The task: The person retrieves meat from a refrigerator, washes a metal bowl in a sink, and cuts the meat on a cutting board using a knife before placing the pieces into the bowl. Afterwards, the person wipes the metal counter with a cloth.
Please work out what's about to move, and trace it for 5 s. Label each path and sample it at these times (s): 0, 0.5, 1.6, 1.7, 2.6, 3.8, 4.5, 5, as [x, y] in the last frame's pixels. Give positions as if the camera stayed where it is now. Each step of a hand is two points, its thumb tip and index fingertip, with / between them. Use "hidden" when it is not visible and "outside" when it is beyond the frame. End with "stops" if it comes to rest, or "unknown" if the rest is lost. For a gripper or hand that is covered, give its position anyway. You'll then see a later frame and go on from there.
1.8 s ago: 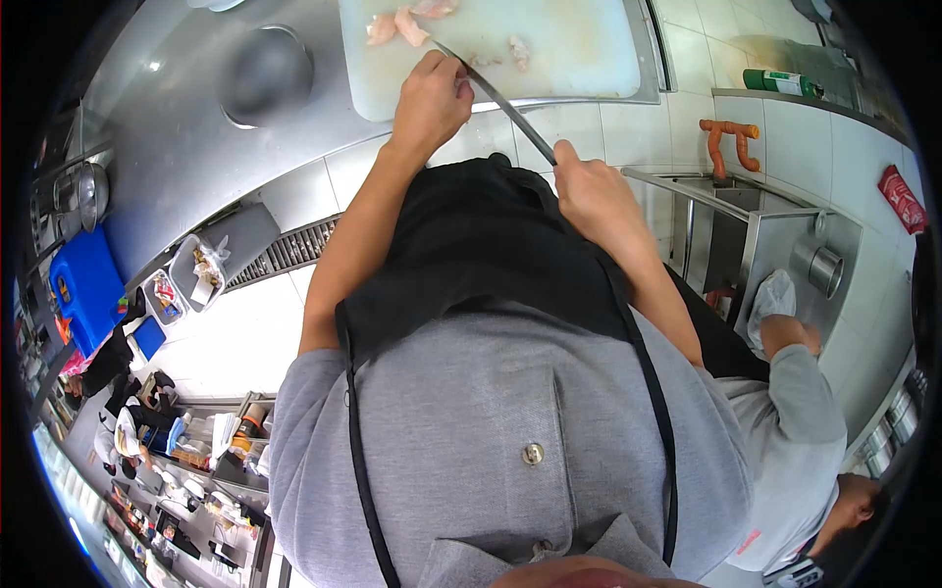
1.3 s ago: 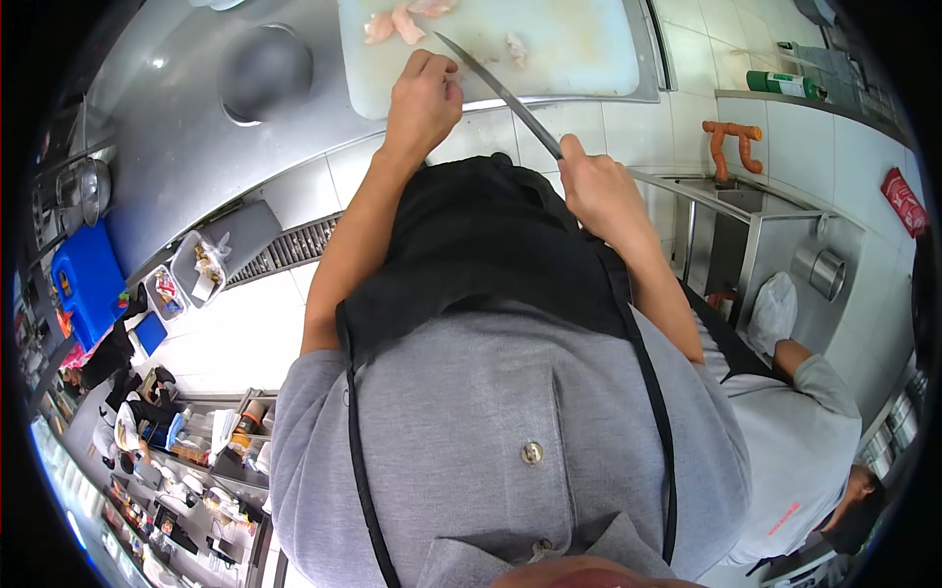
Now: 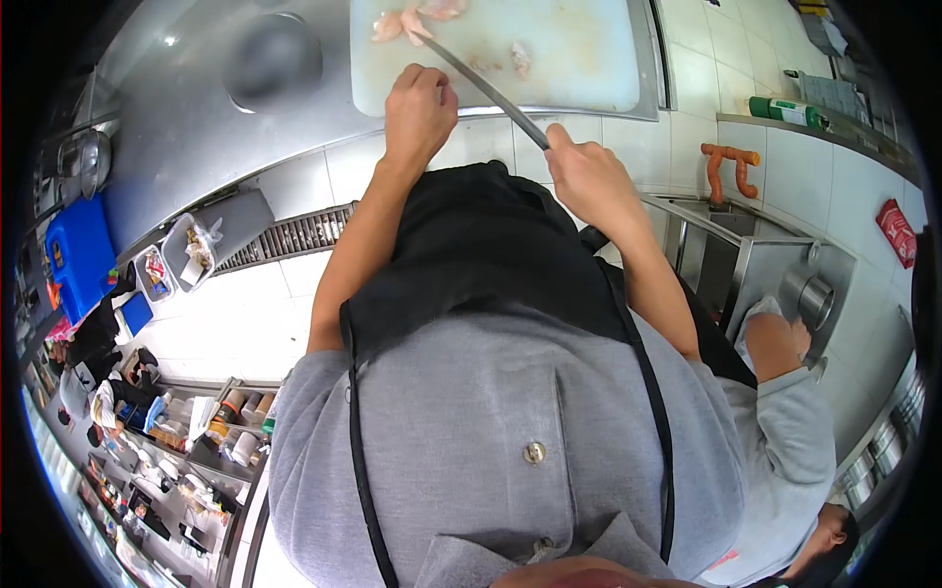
chef's knife with yellow handle: [521, 121] [516, 125] [527, 124] [539, 110] [575, 151] [499, 148] [326, 88] [494, 72]
raw meat portion: [478, 68] [478, 70] [474, 66] [476, 67] [499, 60] [454, 70] [271, 53] [275, 63]
left hand: [446, 86]/[444, 81] [447, 77]/[449, 71] [438, 75]/[439, 69] [442, 76]/[442, 70] [494, 55]/[495, 46] [455, 89]/[447, 51] [262, 52]/[250, 42] [406, 14]/[412, 3]
right hand: [558, 160]/[561, 150] [546, 162]/[553, 154] [561, 162]/[566, 152] [571, 162]/[575, 151] [605, 191]/[612, 180] [513, 174]/[507, 185] [334, 99]/[354, 106] [494, 99]/[497, 108]

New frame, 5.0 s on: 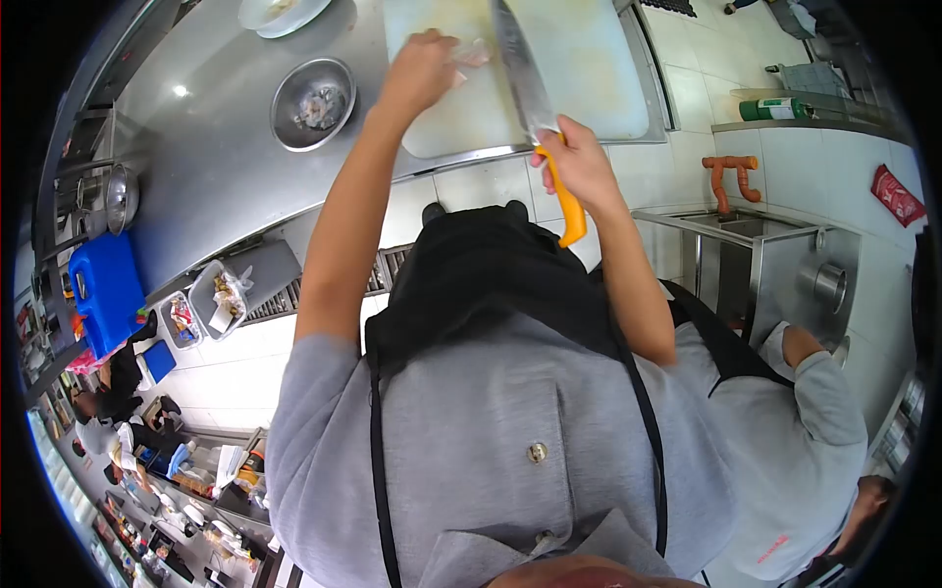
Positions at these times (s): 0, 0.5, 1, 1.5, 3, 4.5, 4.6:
chef's knife with yellow handle: [536, 113] [596, 155] [572, 145] [564, 144] [570, 161] [632, 192] [639, 189]
broad piece of raw meat: [471, 54] [513, 96] [513, 102] [518, 99] [520, 101] [526, 76] [517, 82]
left hand: [450, 61]/[453, 52] [519, 82]/[519, 78] [512, 94]/[510, 81] [506, 96]/[507, 87] [509, 95]/[506, 88] [537, 59]/[535, 57] [515, 36]/[512, 34]
right hand: [538, 136]/[540, 145] [598, 179]/[596, 188] [597, 181]/[605, 179] [590, 188]/[594, 182] [591, 195]/[598, 195] [640, 236]/[648, 238] [645, 235]/[653, 240]

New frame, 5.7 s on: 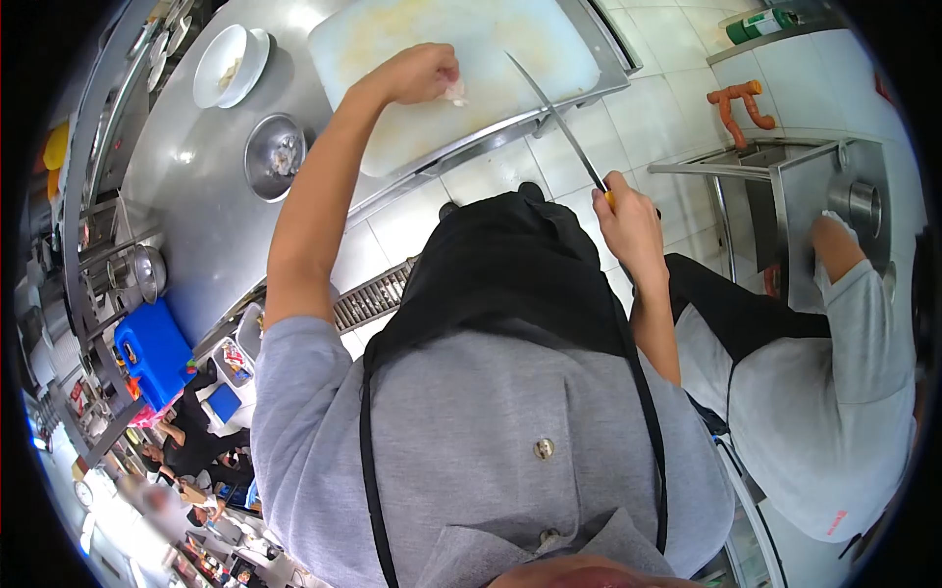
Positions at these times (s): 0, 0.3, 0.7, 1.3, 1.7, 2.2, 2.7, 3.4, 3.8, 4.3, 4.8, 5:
chef's knife with yellow handle: [578, 148] [571, 151] [526, 152] [505, 151] [521, 162] [479, 127] [507, 150] [501, 152] [488, 150] [494, 151] [501, 136] [509, 133]
left hand: [442, 78]/[451, 72] [453, 94]/[453, 83] [450, 97]/[444, 91] [446, 98]/[450, 91] [440, 100]/[443, 94] [437, 103]/[437, 96] [432, 104]/[428, 96] [428, 110]/[425, 99] [429, 112]/[424, 101] [427, 110]/[422, 101] [426, 108]/[423, 97] [410, 99]/[398, 88]
right hand: [598, 192]/[611, 190] [590, 193]/[601, 192] [547, 192]/[559, 182] [527, 184]/[531, 172] [549, 198]/[553, 189] [506, 157]/[509, 147] [542, 189]/[546, 182] [525, 179]/[535, 173] [517, 179]/[521, 173] [526, 180]/[530, 174] [526, 170]/[532, 157] [539, 175]/[542, 155]

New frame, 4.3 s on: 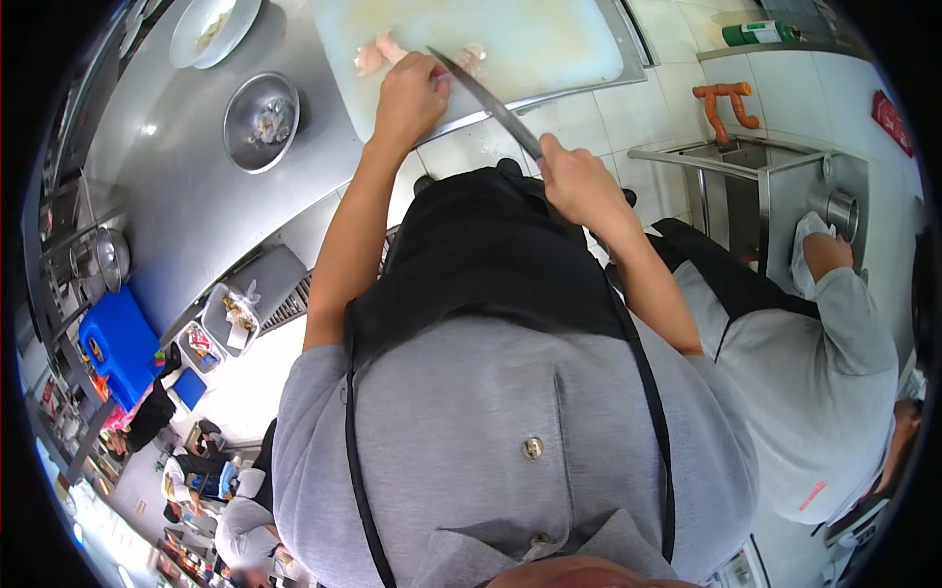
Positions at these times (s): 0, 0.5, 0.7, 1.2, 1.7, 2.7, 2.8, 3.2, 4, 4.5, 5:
chef's knife with yellow handle: [520, 132] [531, 118] [540, 116] [540, 129] [508, 128] [327, 123] [356, 105] [534, 81] [555, 116] [557, 100] [554, 96]
broad piece of raw meat: [464, 62] [465, 64] [464, 68] [464, 68] [445, 60] [272, 128] stops
long strip of raw meat: [391, 49] [391, 49] [391, 49] [391, 49] [391, 49] [391, 49] [391, 49] [400, 38] [467, 62] [472, 53] [480, 59]
left hand: [446, 80]/[441, 70] [446, 77]/[443, 65] [433, 66]/[419, 52] [417, 36]/[407, 14] [452, 80]/[439, 47] [242, 132]/[226, 130] [257, 114]/[243, 111] [401, 37]/[382, 35] [449, 69]/[450, 54] [458, 56]/[457, 47] [463, 66]/[476, 55]
right hand: [551, 166]/[554, 160] [554, 157]/[561, 143] [566, 163]/[573, 143] [567, 170]/[574, 160] [525, 149]/[522, 156] [342, 131]/[358, 132] [374, 117]/[386, 119] [542, 108]/[549, 118] [579, 145]/[592, 146] [583, 130]/[590, 125] [588, 122]/[592, 116]

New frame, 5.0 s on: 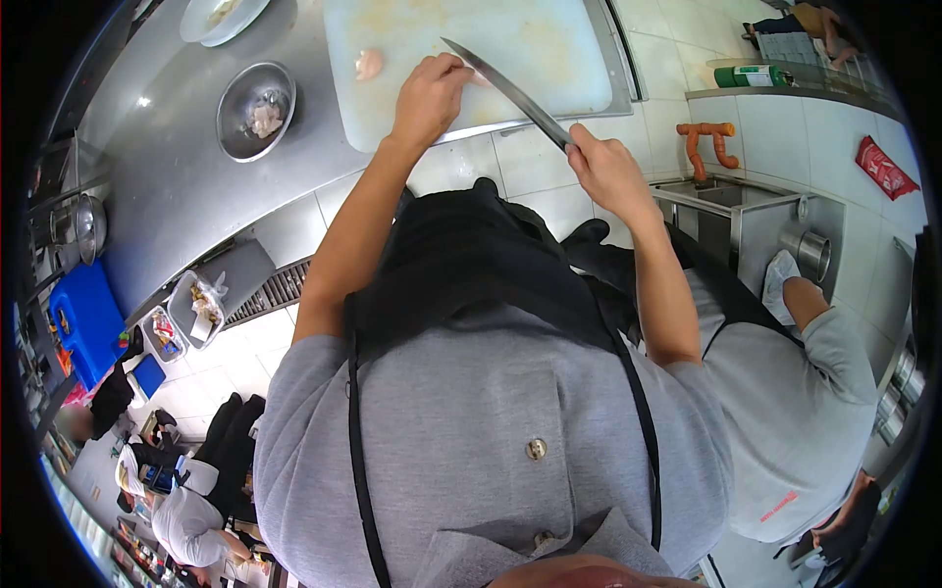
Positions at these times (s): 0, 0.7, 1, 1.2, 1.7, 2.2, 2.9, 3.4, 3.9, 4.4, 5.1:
chef's knife with yellow handle: [542, 121] [537, 110] [538, 112] [523, 102] [539, 127] [526, 102] [557, 157] [562, 144] [528, 132] [532, 143] [524, 141]
long strip of raw meat: [475, 76] [475, 77] [475, 78] [470, 75] [467, 73] [459, 65] [468, 64] [480, 70] stops
left hand: [458, 82]/[472, 72] [461, 80]/[467, 70] [461, 77]/[469, 68] [459, 79]/[466, 69] [460, 74]/[465, 68] [438, 67]/[443, 58] [463, 48]/[469, 44] [478, 77]/[466, 73] [476, 72]/[476, 65] [469, 74]/[468, 67] [457, 73]/[457, 67]
right hand: [571, 149]/[576, 143] [569, 133]/[573, 129] [562, 136]/[570, 130] [542, 122]/[550, 117] [560, 152]/[569, 149] [553, 134]/[560, 127] [586, 192]/[595, 182] [579, 186]/[587, 183] [544, 171]/[552, 166] [557, 188]/[560, 181] [549, 186]/[553, 181]

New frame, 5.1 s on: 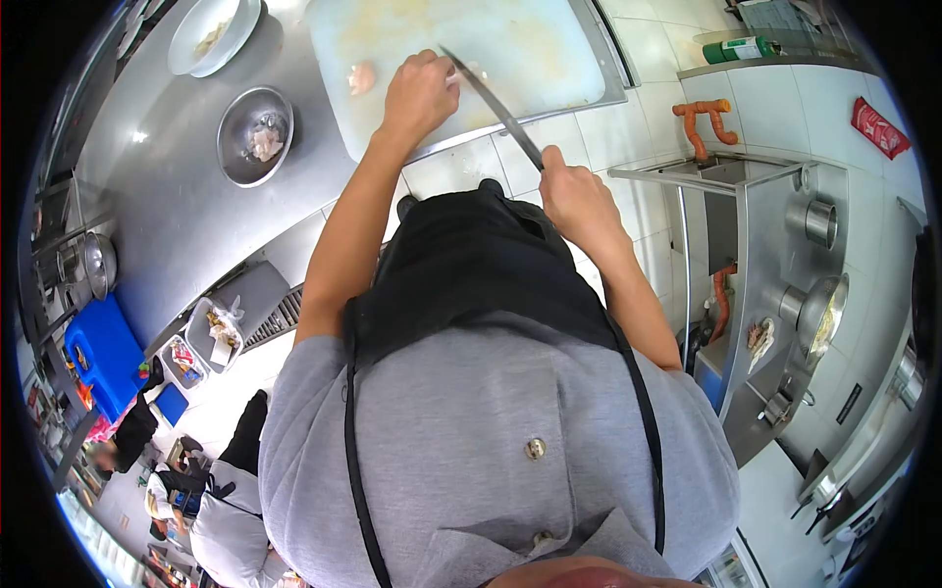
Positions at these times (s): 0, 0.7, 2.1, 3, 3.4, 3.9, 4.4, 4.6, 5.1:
chef's knife with yellow handle: [523, 140] [507, 138] [499, 146] [517, 128] [521, 144] [484, 143] [337, 138] [296, 148] [295, 147]
long strip of raw meat: [467, 73] [467, 78] [461, 78] [468, 78] [468, 78] [436, 89] [264, 117] [236, 140] [256, 152]
left hand: [449, 79]/[448, 73] [440, 82]/[439, 76] [427, 95]/[422, 85] [444, 77]/[436, 60] [434, 48]/[424, 35] [445, 113]/[429, 73] [279, 128]/[250, 110] [234, 135]/[213, 129] [232, 149]/[226, 146]
right hand: [552, 182]/[555, 176] [537, 172]/[540, 165] [531, 179]/[537, 172] [546, 159]/[549, 144] [556, 178]/[563, 168] [495, 157]/[491, 160] [353, 150]/[371, 154] [319, 157]/[334, 152] [316, 158]/[331, 152]

